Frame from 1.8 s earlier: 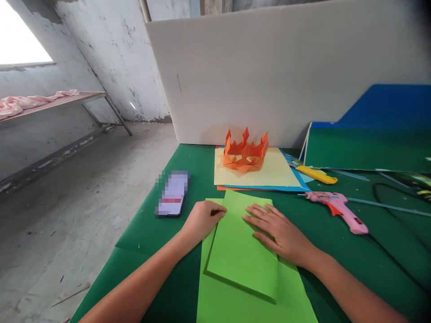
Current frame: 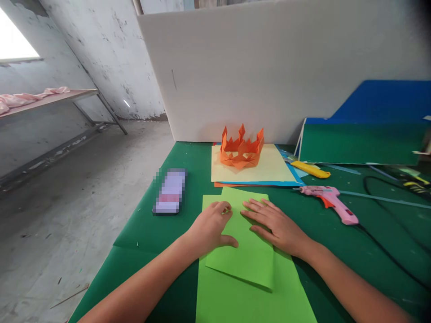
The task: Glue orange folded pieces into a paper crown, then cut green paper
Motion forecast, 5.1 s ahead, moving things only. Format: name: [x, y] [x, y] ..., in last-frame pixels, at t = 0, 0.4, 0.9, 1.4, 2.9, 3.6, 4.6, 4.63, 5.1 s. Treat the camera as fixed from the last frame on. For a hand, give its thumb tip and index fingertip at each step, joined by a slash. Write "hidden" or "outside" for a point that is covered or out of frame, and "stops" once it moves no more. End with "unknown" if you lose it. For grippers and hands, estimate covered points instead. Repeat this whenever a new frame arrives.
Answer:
green paper sheet: [242, 236] [242, 234] [245, 232] [250, 233] [237, 207] stops
green paper sheet: [241, 295] [241, 295] [241, 295] [241, 295] [246, 260] [246, 259] [250, 260] stops
left hand: [239, 245]/[235, 218] [243, 250]/[236, 218] [242, 251]/[236, 217] [239, 255]/[271, 248] [231, 240]/[259, 235] [229, 240]/[257, 234] [255, 237]/[260, 234] [255, 238]/[260, 234] [256, 248]/[260, 227]
right hand: [253, 228]/[240, 210] [260, 248]/[247, 221] [265, 234]/[263, 214] [269, 197]/[269, 192] [258, 175]/[253, 164] [258, 191]/[256, 182] [320, 164]/[318, 163] [320, 161]/[320, 161] [317, 165]/[319, 166]

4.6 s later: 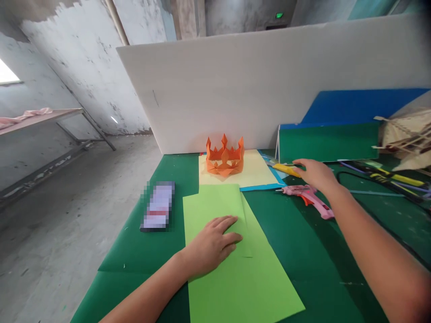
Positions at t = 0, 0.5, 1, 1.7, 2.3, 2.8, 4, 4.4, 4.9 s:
green paper sheet: [222, 214] [220, 215] [221, 218] [223, 215] [222, 218] [221, 215] [219, 234] stops
green paper sheet: [234, 268] [234, 268] [234, 268] [235, 264] [248, 275] stops
yellow utility knife: [286, 169] [289, 168] [288, 212] [294, 253] [294, 253] [299, 247] [311, 247] [310, 247] [290, 249]
left hand: [237, 245]/[243, 240] [239, 255]/[243, 233] [230, 237]/[236, 224] [228, 246]/[227, 214] [214, 211]/[216, 198] [224, 200]/[218, 184] [213, 207]/[203, 201] [213, 208]/[202, 201] [211, 209]/[215, 199]
right hand: [293, 165]/[293, 164] [291, 169]/[294, 169] [297, 223]/[289, 203] [305, 256]/[283, 244] [306, 257]/[283, 245] [310, 253]/[287, 240] [322, 253]/[297, 239] [320, 252]/[296, 238] [297, 257]/[276, 242]

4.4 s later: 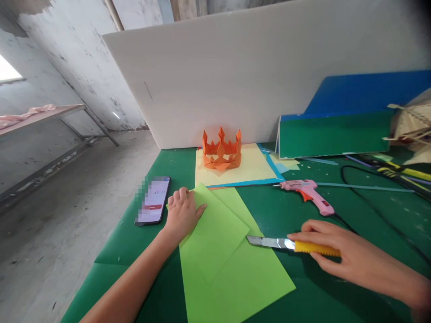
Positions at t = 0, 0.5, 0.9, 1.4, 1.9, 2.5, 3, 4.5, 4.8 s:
green paper sheet: [209, 230] [207, 230] [207, 230] [207, 228] [206, 229] [206, 230] [208, 231] [215, 243] [214, 243]
yellow utility knife: [298, 246] [278, 248] [275, 248] [273, 246] [275, 246] [275, 244] [271, 243] [277, 250] [273, 247]
left hand: [204, 204]/[194, 196] [202, 205]/[207, 195] [214, 209]/[210, 196] [245, 245]/[242, 219] unknown
right hand: [310, 251]/[286, 235] [286, 256]/[266, 239] [279, 254]/[259, 237] [275, 251]/[258, 235] [277, 250]/[260, 234] [280, 249]/[262, 234] [276, 248]/[258, 232] [280, 254]/[263, 241] [276, 250]/[259, 237]

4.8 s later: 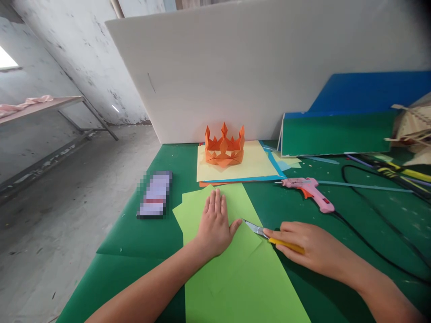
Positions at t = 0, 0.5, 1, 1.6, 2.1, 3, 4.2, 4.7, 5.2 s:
green paper sheet: [216, 236] [214, 237] [213, 237] [213, 238] [212, 238] [212, 238] [201, 235] [211, 233] [231, 244]
green paper sheet: [249, 281] [249, 281] [249, 281] [249, 281] [249, 281] [249, 281] [244, 254] [277, 234] [290, 199]
yellow utility knife: [275, 241] [260, 230] [252, 221] [247, 218] [233, 203] [244, 202] [280, 209] stops
right hand: [278, 244]/[261, 231] [263, 232]/[248, 222] [254, 225]/[241, 214] [249, 222]/[237, 211] [236, 206]/[226, 198] [248, 205]/[238, 196] [250, 215]/[248, 200] [293, 193]/[288, 188] [316, 185]/[314, 176]

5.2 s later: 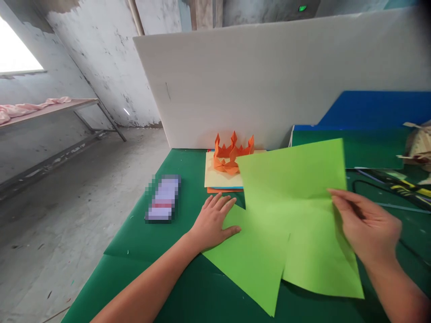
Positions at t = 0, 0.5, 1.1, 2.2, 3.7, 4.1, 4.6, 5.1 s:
green paper sheet: [246, 254] [251, 275] stops
green paper sheet: [303, 211] [300, 204] [241, 240] [246, 216] [263, 220] stops
left hand: [241, 229]/[238, 201] [224, 196]/[235, 194] [217, 201]/[216, 194] [211, 191]/[219, 188] [240, 215]/[232, 201] [239, 215]/[232, 211] [239, 214]/[232, 212] [238, 214]/[238, 210]
right hand: [333, 199]/[330, 190] [334, 197]/[335, 187] [283, 219]/[269, 206] [279, 222]/[274, 226] [269, 225]/[274, 205] stops

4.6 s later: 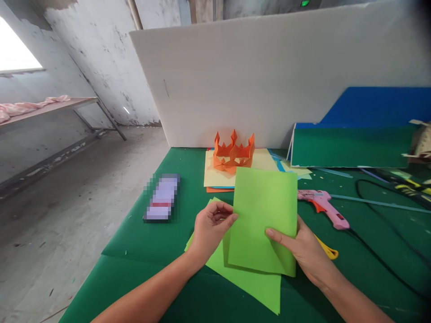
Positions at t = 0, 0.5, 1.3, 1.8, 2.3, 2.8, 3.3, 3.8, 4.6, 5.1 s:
green paper sheet: [264, 219] [263, 220] [262, 221] [242, 246] stops
left hand: [238, 216]/[231, 213] [237, 215]/[237, 211] [236, 214]/[239, 208] [221, 221]/[225, 218] [222, 222]/[224, 220] [221, 222]/[224, 219] [220, 221]/[223, 219] [219, 221]/[223, 220] [224, 228]/[224, 221] [224, 229]/[223, 222]
right hand: [269, 228]/[276, 206] [268, 227]/[275, 207] [267, 227]/[275, 206] [254, 263]/[239, 231] unknown

